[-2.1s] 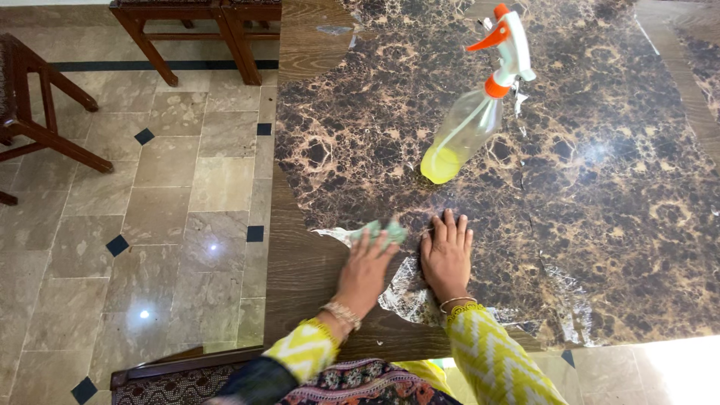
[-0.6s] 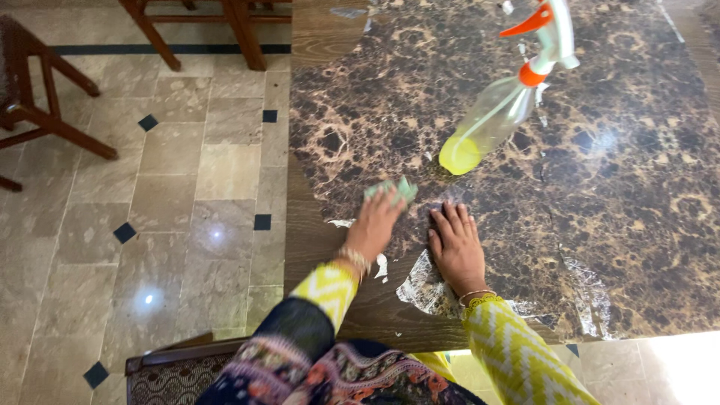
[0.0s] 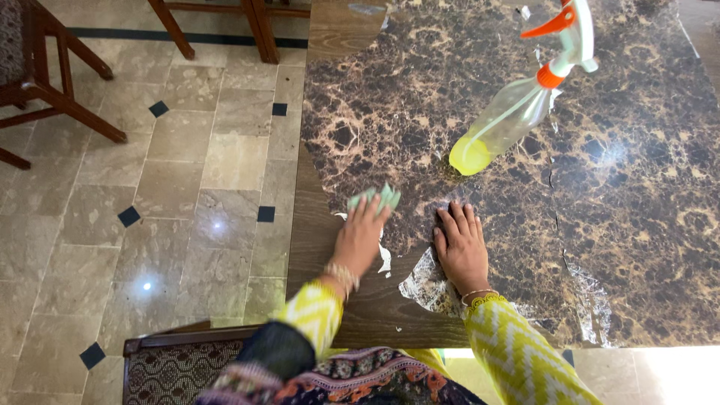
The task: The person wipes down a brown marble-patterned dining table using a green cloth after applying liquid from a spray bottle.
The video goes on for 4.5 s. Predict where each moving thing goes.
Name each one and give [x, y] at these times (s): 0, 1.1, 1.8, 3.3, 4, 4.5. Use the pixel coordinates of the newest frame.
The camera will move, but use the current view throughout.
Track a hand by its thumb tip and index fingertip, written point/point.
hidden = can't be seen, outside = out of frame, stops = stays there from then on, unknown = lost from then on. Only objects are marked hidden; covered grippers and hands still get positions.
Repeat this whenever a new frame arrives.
green cloth: [375, 199] [319, 223] [369, 235] [388, 258] [364, 271] [316, 254]
left hand: [370, 222]/[390, 199] [321, 251]/[331, 224] [375, 259]/[376, 229] [392, 285]/[397, 268] [346, 292]/[373, 279] [294, 279]/[330, 256]
right hand: [437, 230]/[444, 209] [437, 227]/[443, 207] [450, 243]/[449, 220] [440, 253]/[450, 233] [431, 262]/[448, 238] [425, 265]/[440, 240]

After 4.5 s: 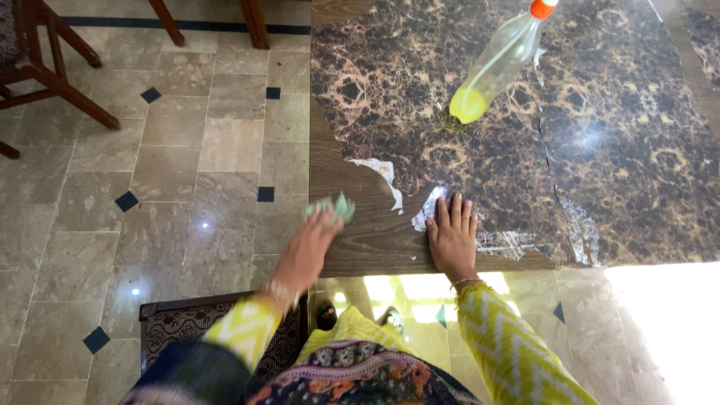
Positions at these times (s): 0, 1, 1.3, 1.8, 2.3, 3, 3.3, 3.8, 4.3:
green cloth: [330, 210] [394, 213] [345, 237] [399, 243] [442, 249] [433, 241] [394, 201] [377, 237] [340, 162]
left hand: [310, 235]/[342, 212] [368, 236]/[404, 219] [334, 264]/[360, 242] [388, 265]/[410, 256] [428, 270]/[454, 262] [410, 266]/[447, 248] [377, 219]/[403, 202] [359, 252]/[383, 244] [331, 185]/[352, 166]
right hand: [431, 218]/[443, 196] [451, 224]/[449, 205] [455, 223]/[451, 206] [457, 223]/[451, 209] [461, 221]/[455, 202] [458, 223]/[451, 202] [457, 219]/[454, 206] [434, 213]/[451, 202] [435, 210]/[452, 196]

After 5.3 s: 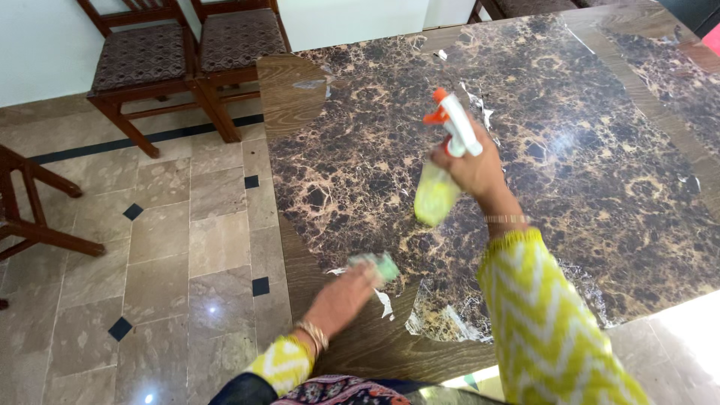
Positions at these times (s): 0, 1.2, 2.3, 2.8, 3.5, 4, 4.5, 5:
green cloth: [376, 267] [353, 180] [359, 228] [321, 269] [306, 259] [311, 302] [339, 268] [286, 182]
clear spray bottle with orange trigger: [446, 169] [441, 243] [474, 233] stops
left hand: [354, 285]/[376, 273] [330, 190]/[347, 184] [343, 233]/[362, 239] [299, 269]/[323, 276] [278, 266]/[307, 267] [288, 310]/[311, 316] [322, 290]/[341, 283] [284, 199]/[301, 186]
right hand: [433, 157]/[452, 116] [442, 214]/[465, 204] [376, 267]/[406, 263] [361, 262]/[388, 255] [359, 272]/[378, 259] [369, 291]/[373, 269] [367, 292]/[373, 272] [373, 285]/[383, 273]

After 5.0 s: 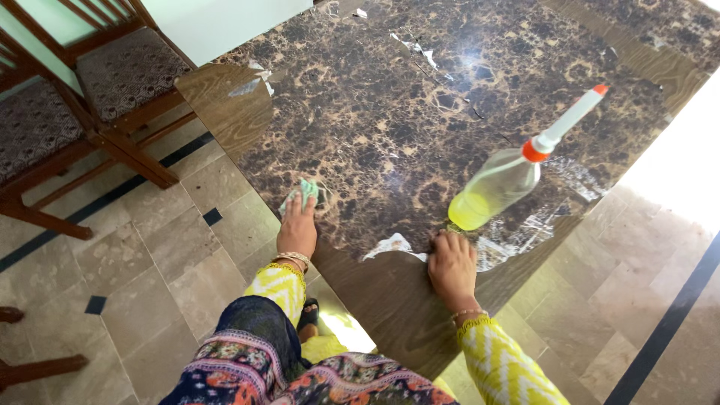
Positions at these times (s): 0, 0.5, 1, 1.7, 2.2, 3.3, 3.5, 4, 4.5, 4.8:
green cloth: [302, 196] [342, 186] [350, 155] [319, 158] [283, 144] [351, 160] [317, 119] [329, 161] [380, 172] [335, 155]
left hand: [308, 213]/[318, 194] [342, 204]/[348, 202] [348, 174]/[351, 171] [321, 174]/[319, 157] [275, 164]/[291, 148] [339, 174]/[353, 171] [317, 137]/[328, 118] [318, 179]/[335, 172] [365, 187]/[387, 184] [325, 171]/[342, 164]
right hand: [435, 252]/[437, 237] [410, 223]/[429, 206] [387, 213]/[422, 177] [390, 216]/[424, 180] [388, 211]/[418, 174] [384, 214]/[418, 173] [383, 213]/[417, 172] [387, 214]/[419, 174] [389, 213]/[421, 179] [414, 210]/[419, 192]

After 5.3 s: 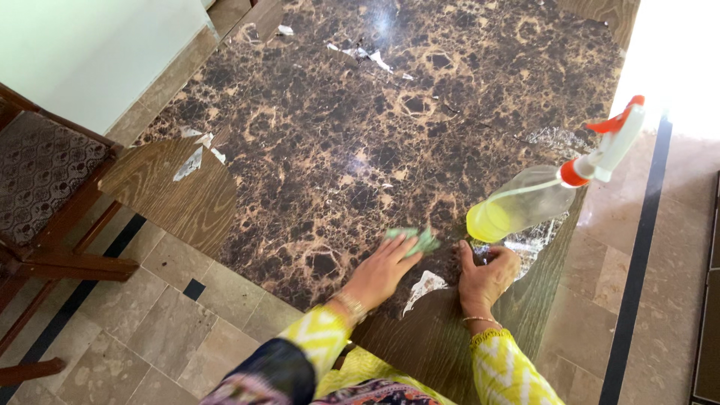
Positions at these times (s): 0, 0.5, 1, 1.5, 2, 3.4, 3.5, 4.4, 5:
green cloth: [412, 240] [401, 201] [378, 180] [431, 171] [454, 170] [365, 111] [377, 109] [427, 173] [388, 146]
clear spray bottle with orange trigger: [538, 194] [538, 201] [555, 184] [561, 179] [556, 181] [548, 179] [548, 179] [550, 184] [469, 155]
left hand: [398, 263]/[420, 252] [393, 222]/[411, 209] [369, 204]/[394, 188] [418, 192]/[445, 178] [439, 188]/[463, 180] [362, 132]/[380, 116] [373, 133]/[392, 121] [409, 193]/[439, 183] [369, 172]/[401, 149]
right hand: [461, 243]/[491, 248] [468, 233]/[524, 215] [477, 221]/[518, 212] [482, 224]/[520, 209] [480, 224]/[507, 215] [478, 221]/[507, 206] [480, 221]/[511, 205] [480, 224]/[517, 205] [418, 198]/[452, 181]

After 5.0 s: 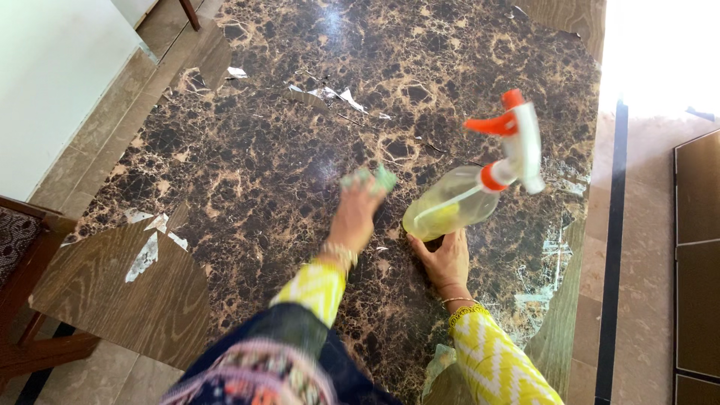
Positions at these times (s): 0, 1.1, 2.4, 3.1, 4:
green cloth: [370, 180] [298, 194] [288, 269] [274, 276] [274, 261]
clear spray bottle with orange trigger: [465, 197] [463, 191] [465, 179] stops
left hand: [353, 209]/[384, 181] [297, 219]/[311, 196] [280, 303]/[302, 273] [267, 300]/[289, 280] [270, 285]/[291, 269]
right hand: [410, 235]/[443, 212] [412, 233]/[446, 207] [407, 262]/[437, 241] [387, 276]/[411, 250] [335, 297]/[357, 272]

